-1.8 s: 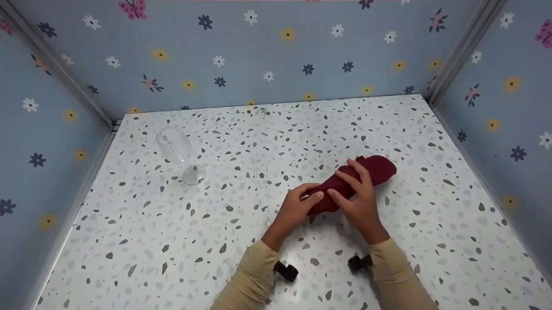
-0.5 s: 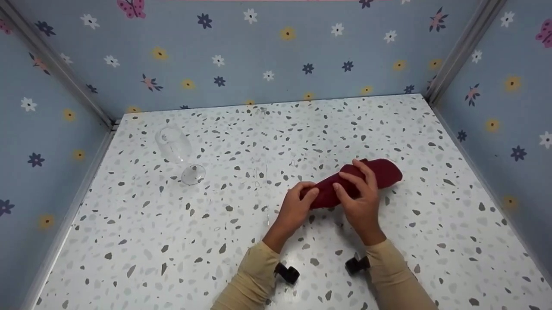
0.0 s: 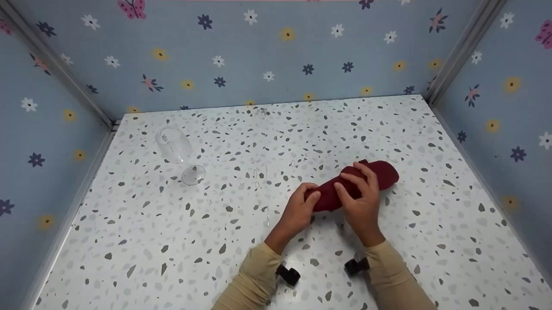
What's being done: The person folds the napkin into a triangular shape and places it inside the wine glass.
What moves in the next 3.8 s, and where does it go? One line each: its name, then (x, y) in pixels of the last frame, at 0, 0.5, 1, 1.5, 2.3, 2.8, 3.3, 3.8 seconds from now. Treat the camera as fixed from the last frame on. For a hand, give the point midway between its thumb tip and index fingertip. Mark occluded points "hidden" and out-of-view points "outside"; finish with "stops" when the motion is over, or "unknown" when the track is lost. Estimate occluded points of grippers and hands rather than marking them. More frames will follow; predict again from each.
left hand: (314, 186) (316, 184) (312, 185) (306, 185) (297, 184) (282, 181) (273, 179) (253, 174)

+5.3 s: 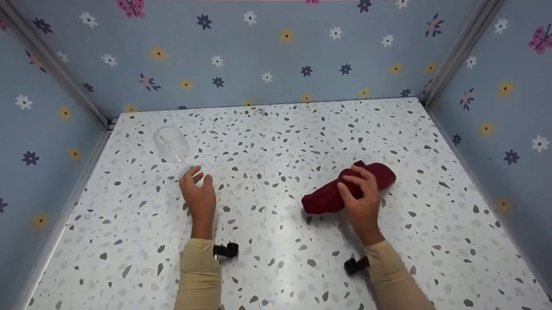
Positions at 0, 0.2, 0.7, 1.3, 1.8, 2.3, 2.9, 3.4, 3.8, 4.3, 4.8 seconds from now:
left hand: (199, 167) (190, 168) (177, 169) (174, 162) (170, 157) (170, 150) (168, 144) (156, 139) (159, 136) stops

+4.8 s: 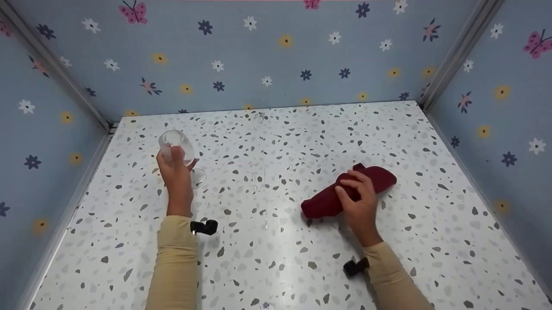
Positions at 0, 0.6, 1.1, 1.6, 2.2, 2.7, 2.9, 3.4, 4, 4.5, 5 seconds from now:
clear wine glass: (180, 156) (188, 156) (195, 156) (202, 156) (209, 156) (214, 156) (217, 156) (221, 157) (228, 157) (234, 157) (241, 158)
left hand: (165, 140) (174, 140) (180, 141) (186, 141) (196, 140) (200, 141) (203, 142) (208, 143) (215, 143) (221, 143) (229, 144)

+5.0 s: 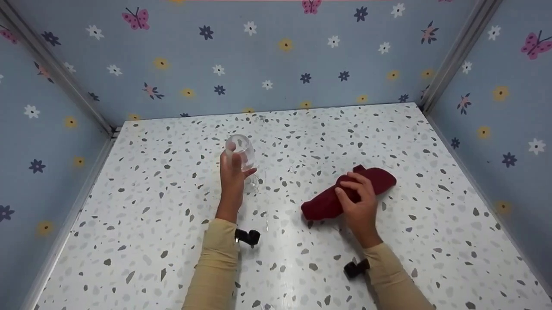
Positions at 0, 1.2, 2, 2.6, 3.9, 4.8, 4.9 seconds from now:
dark red cloth napkin: hidden (349, 193) (349, 193) (351, 190) (357, 178) (360, 173) (359, 171)
clear wine glass: (241, 160) (265, 163) (272, 165) (272, 165) (279, 165) stops
left hand: (230, 146) (252, 149) (259, 152) (260, 153) (269, 154) stops

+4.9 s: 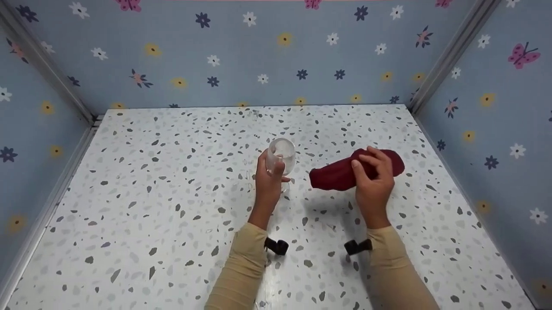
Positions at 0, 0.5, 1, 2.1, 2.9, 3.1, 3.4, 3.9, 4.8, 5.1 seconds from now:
dark red cloth napkin: (357, 170) (356, 163) (356, 157) (342, 139) (333, 135) (330, 134) (332, 131) (335, 128) (336, 121) (335, 118)
right hand: (350, 155) (349, 148) (350, 142) (340, 124) (326, 120) (323, 119) (318, 120) (305, 122) (293, 125) (288, 126)

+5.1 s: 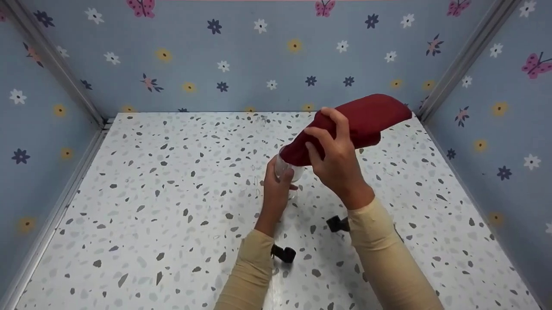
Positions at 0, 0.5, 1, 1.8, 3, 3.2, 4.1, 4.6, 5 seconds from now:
dark red cloth napkin: (347, 126) (346, 124) (345, 123) (341, 122) (330, 131) (330, 131) (329, 135) stops
right hand: (299, 133) (297, 134) (295, 132) (291, 132) (286, 138) (285, 138) (284, 141) stops

